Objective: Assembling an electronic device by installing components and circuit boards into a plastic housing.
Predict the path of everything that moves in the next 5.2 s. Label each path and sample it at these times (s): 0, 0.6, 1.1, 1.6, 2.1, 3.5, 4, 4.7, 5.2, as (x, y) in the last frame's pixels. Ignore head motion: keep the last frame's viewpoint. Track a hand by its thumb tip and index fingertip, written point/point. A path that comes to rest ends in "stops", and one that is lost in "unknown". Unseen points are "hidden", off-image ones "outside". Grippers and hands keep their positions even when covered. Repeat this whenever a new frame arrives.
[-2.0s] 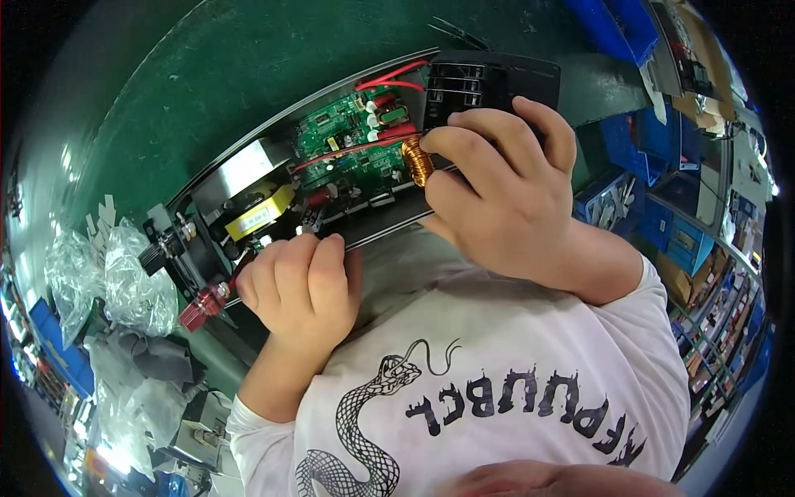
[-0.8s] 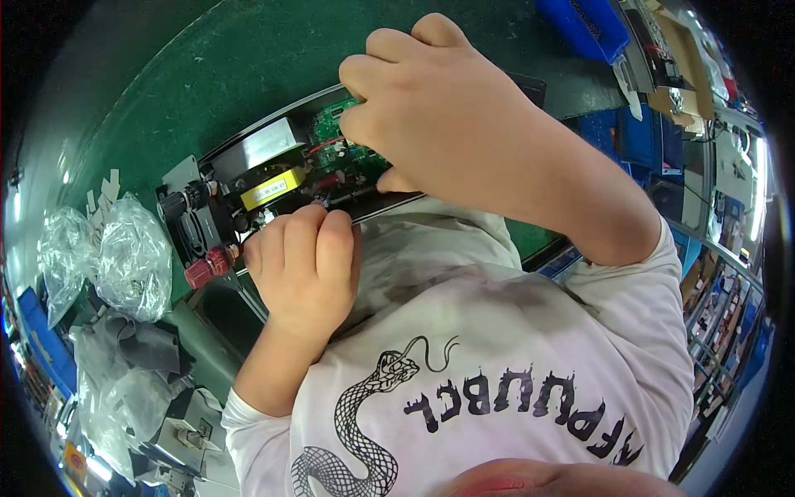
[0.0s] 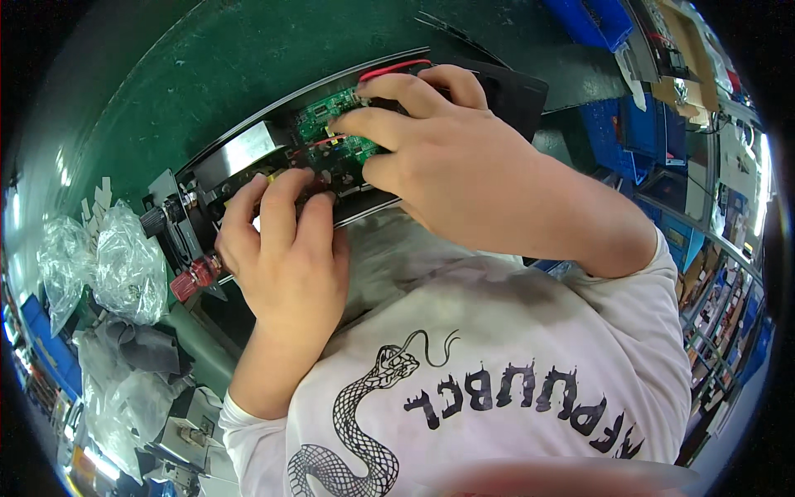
open black inverter housing with circuit board: (325, 155) (321, 153) (336, 147) (332, 147) (327, 138) (300, 159) stops
left hand: (324, 229)/(323, 197) (329, 236)/(328, 208) (342, 228)/(345, 196) (346, 226)/(348, 194) (352, 197)/(357, 179) (138, 258)/(132, 257) (128, 284)/(125, 282) (300, 267)/(316, 271) (252, 267)/(266, 253)
right hand: (400, 186)/(393, 180) (421, 193)/(405, 184) (430, 187)/(426, 185) (430, 184)/(428, 181) (412, 168)/(404, 163) (427, 206)/(416, 200) (418, 220)/(409, 214) (332, 282)/(327, 270) (313, 205)/(314, 194)

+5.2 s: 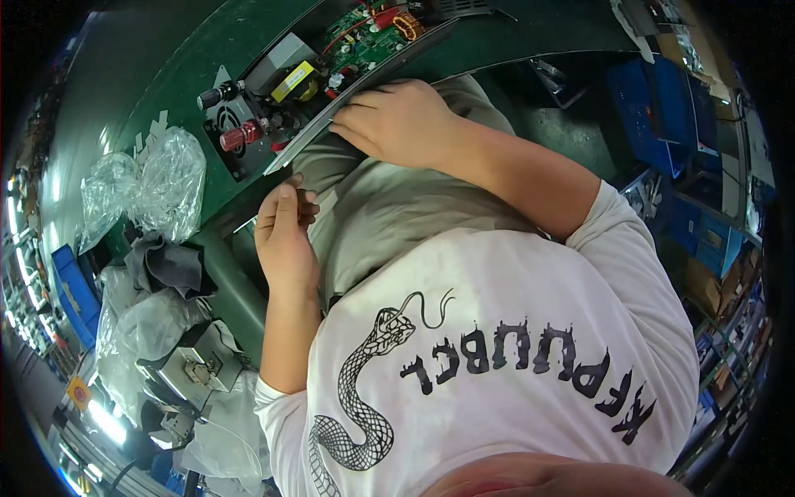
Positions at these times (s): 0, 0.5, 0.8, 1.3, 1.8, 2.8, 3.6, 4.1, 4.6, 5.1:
open black inverter housing with circuit board: (329, 65) (329, 65) (329, 65) (298, 55) (277, 27) hidden hidden hidden hidden hidden
open black inverter housing with circuit board: outside outside outside outside outside outside outside hidden (297, 84) (308, 100)
left hand: (283, 187)/(298, 179) (273, 192)/(287, 186) (269, 196)/(284, 193) (271, 196)/(284, 196) (234, 204)/(239, 201) (236, 206)/(243, 213) (225, 179)/(231, 181) (269, 138)/(271, 135) (212, 177)/(224, 146) (223, 181)/(230, 158)
right hand: (344, 133)/(345, 123) (340, 128)/(341, 116) (353, 127)/(351, 120) (329, 116)/(321, 106) (315, 120)/(316, 114) unknown

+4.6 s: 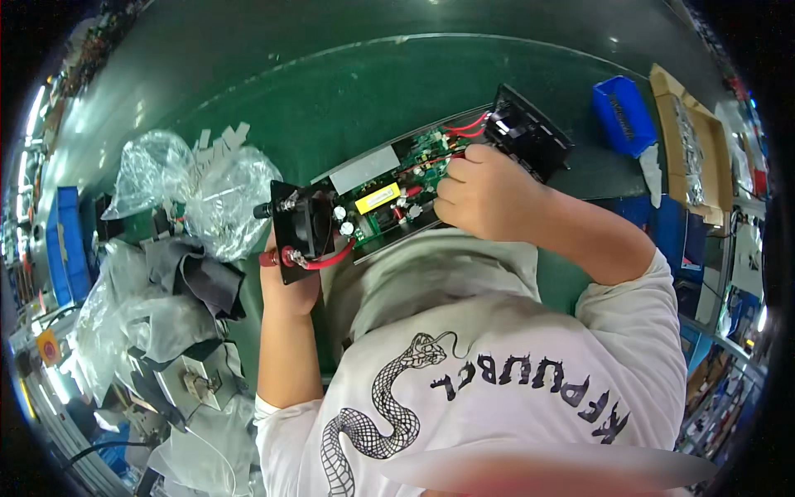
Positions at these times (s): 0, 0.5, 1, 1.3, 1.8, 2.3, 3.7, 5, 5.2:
open black inverter housing with circuit board: (404, 186) (390, 185) (399, 179) (407, 175) (417, 162) (416, 156) (407, 176) stops
left hand: (284, 224)/(299, 197) (299, 235)/(299, 209) (318, 219)/(289, 195) (334, 228)/(305, 195) (315, 247)/(274, 219) (317, 258)/(281, 230) (268, 255)/(263, 222) (285, 251)/(269, 223) (270, 257)/(252, 232)
right hand: (455, 213)/(460, 207) (454, 227)/(462, 222) (449, 223)/(460, 219) (444, 220)/(457, 218) (464, 221)/(485, 202) (461, 205)/(489, 208) (451, 225)/(458, 215) (496, 234)/(498, 209) (495, 234)/(497, 208)

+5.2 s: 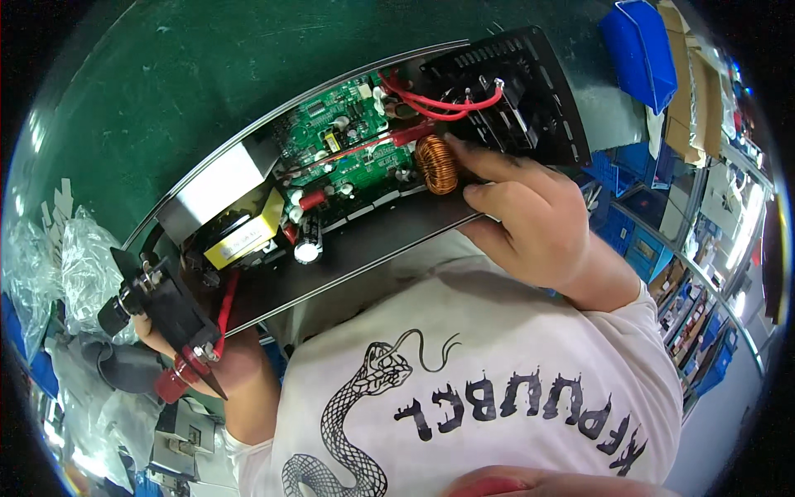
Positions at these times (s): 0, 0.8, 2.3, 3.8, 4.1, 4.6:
open black inverter housing with circuit board: (311, 193) (303, 201) (254, 174) (278, 216) stops
left hand: (169, 330)/(138, 297) (209, 305)/(163, 299) (142, 307)/(126, 256) (365, 353)/(384, 367) (360, 342)/(381, 355) (319, 267)/(328, 246)
right hand: (469, 224)/(477, 198) (461, 226)/(459, 210) (610, 154)/(625, 121) (400, 357)/(395, 333) (388, 346)/(384, 325) (412, 203)/(413, 180)

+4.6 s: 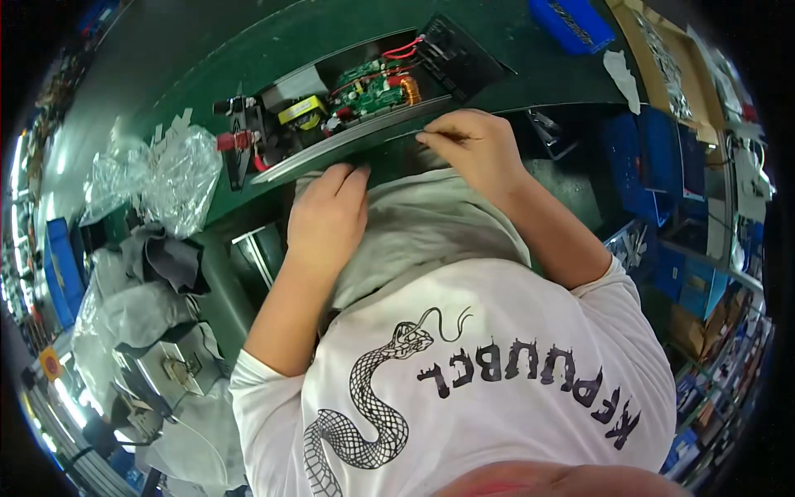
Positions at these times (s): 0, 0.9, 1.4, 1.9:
left hand: (358, 192)/(365, 168) (359, 174)/(368, 144) (358, 171)/(366, 139) (360, 153)/(345, 174)
right hand: (425, 141)/(425, 128) (407, 146)/(401, 138) (402, 144)/(398, 134) (407, 142)/(409, 135)

